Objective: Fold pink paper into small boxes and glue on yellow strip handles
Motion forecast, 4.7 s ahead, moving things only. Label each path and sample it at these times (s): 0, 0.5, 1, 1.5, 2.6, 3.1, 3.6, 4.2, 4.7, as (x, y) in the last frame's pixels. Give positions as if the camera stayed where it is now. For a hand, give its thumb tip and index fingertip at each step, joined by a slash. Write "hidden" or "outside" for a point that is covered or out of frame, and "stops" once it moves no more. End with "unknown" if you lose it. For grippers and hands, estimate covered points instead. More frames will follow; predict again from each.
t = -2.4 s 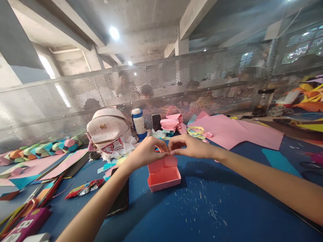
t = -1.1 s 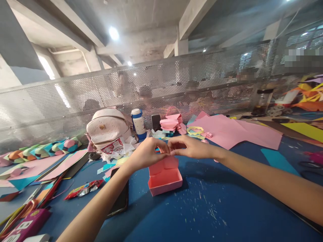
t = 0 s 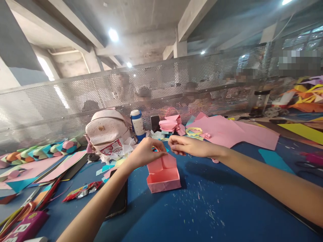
pink paper box with lid flap: (163, 174) (164, 173) (165, 173) (162, 174) (164, 179) (173, 189) (176, 200) (185, 180) (187, 177)
left hand: (166, 152)/(166, 155) (161, 142)/(162, 146) (153, 173)/(153, 165) (166, 160)/(159, 162) (167, 163)/(154, 167) (178, 177)/(165, 181) (183, 179)/(170, 189) (178, 170)/(182, 183) (176, 173)/(188, 171)
right hand: (169, 146)/(173, 149) (171, 148)/(169, 151) (170, 148)/(177, 146) (173, 146)/(173, 146) (288, 206)/(268, 208) unknown

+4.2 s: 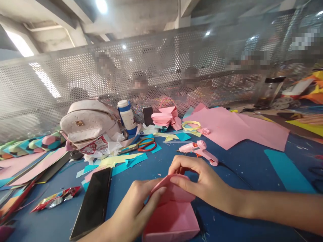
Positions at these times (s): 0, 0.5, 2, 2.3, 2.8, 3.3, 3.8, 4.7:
pink paper box with lid flap: (172, 210) (173, 211) (149, 200) (148, 202) (148, 202) (148, 202) (155, 189) (180, 187)
left hand: (165, 188)/(170, 201) (160, 195)/(177, 192) (158, 193)/(158, 199) (158, 193)/(160, 202) (159, 191)/(160, 200) (159, 192)/(162, 199) (151, 173)/(159, 184) outside
right hand: (171, 176)/(172, 181) (174, 182)/(175, 186) (175, 187)/(176, 190) (175, 187)/(176, 190) (174, 188)/(176, 191) (175, 189)/(174, 192) (174, 165)/(172, 158) (168, 160)/(180, 163)

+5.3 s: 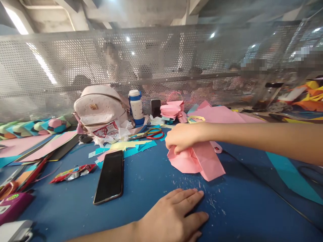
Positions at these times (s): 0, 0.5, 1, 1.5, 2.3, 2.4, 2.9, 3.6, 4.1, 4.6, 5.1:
pink paper box with lid flap: (197, 159) (196, 159) (194, 158) (191, 158) (189, 158) (189, 158) (187, 158) (185, 158) (183, 163) (176, 171) (179, 178)
left hand: (201, 237)/(209, 216) (201, 236)/(207, 215) (200, 235)/(207, 214) (197, 228)/(207, 213) (197, 228)/(207, 214) (197, 228)/(207, 214) (197, 229)/(208, 214) (198, 228)/(207, 213) (163, 157)/(155, 145) (167, 157)/(172, 158) (174, 167)/(179, 164)
right hand: (178, 150)/(181, 151) (178, 152)/(178, 153) (178, 151)/(177, 153) (174, 152)/(174, 153) (172, 153)/(171, 154) (172, 153)/(171, 154) (169, 153)/(168, 154) (168, 153)/(168, 153) (179, 139)/(190, 142) (180, 152)/(178, 151) (186, 164)/(189, 168)

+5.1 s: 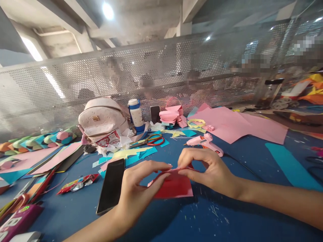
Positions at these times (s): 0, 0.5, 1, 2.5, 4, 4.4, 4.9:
pink paper box with lid flap: (173, 185) (172, 189) (172, 190) (172, 194) (170, 192) (171, 194) (167, 192)
left hand: (168, 174)/(172, 171) (168, 173)/(172, 175) (171, 173)/(170, 180) (174, 176)/(171, 184) (173, 178)/(172, 184) (172, 173)/(171, 183) (163, 161)/(159, 168)
right hand: (180, 171)/(182, 174) (178, 176)/(183, 180) (178, 179)/(182, 182) (175, 181)/(178, 186) (174, 180)/(177, 183) (174, 182)/(180, 186) (174, 175)/(177, 178)

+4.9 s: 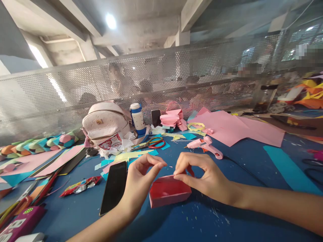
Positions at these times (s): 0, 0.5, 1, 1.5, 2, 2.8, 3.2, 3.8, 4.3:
pink paper box with lid flap: (170, 190) (170, 188) (173, 185) (193, 186) (166, 202) (163, 167) (172, 170) (178, 192) (165, 175)
left hand: (165, 162)/(162, 168) (161, 159)/(158, 161) (155, 154)/(152, 166) unknown
right hand: (175, 174)/(179, 178) (177, 170)/(180, 174) (178, 163)/(180, 167) (185, 158)/(185, 164) (153, 167)/(155, 168) (170, 175)/(167, 150) (182, 160)/(175, 147) (189, 162)/(177, 149) (177, 200)/(170, 151)

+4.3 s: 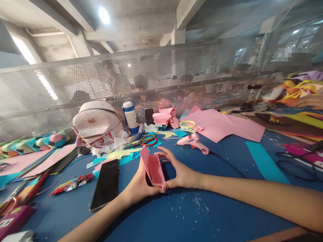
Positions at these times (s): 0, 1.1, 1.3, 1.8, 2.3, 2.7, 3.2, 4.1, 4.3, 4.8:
pink paper box with lid flap: (153, 169) (153, 165) (156, 167) (162, 178) (162, 162) (159, 173) (162, 171) (161, 168) (162, 168) (164, 175)
left hand: (165, 188)/(154, 155) (162, 174)/(154, 152) (151, 166)/(152, 154) (160, 173)/(157, 181) (159, 174)/(142, 147) (162, 190)/(151, 149) (153, 174)/(156, 177) (156, 178)/(158, 168) (153, 174)/(159, 165) (166, 196)/(164, 171)
right hand: (162, 192)/(159, 148) (158, 192)/(156, 148) (166, 155)/(162, 147) (166, 173)/(177, 168) (164, 158)/(161, 149) (165, 163)/(161, 149) (172, 168)/(169, 172) (174, 167)/(169, 166) (174, 168)/(170, 165) (175, 164)/(172, 166)

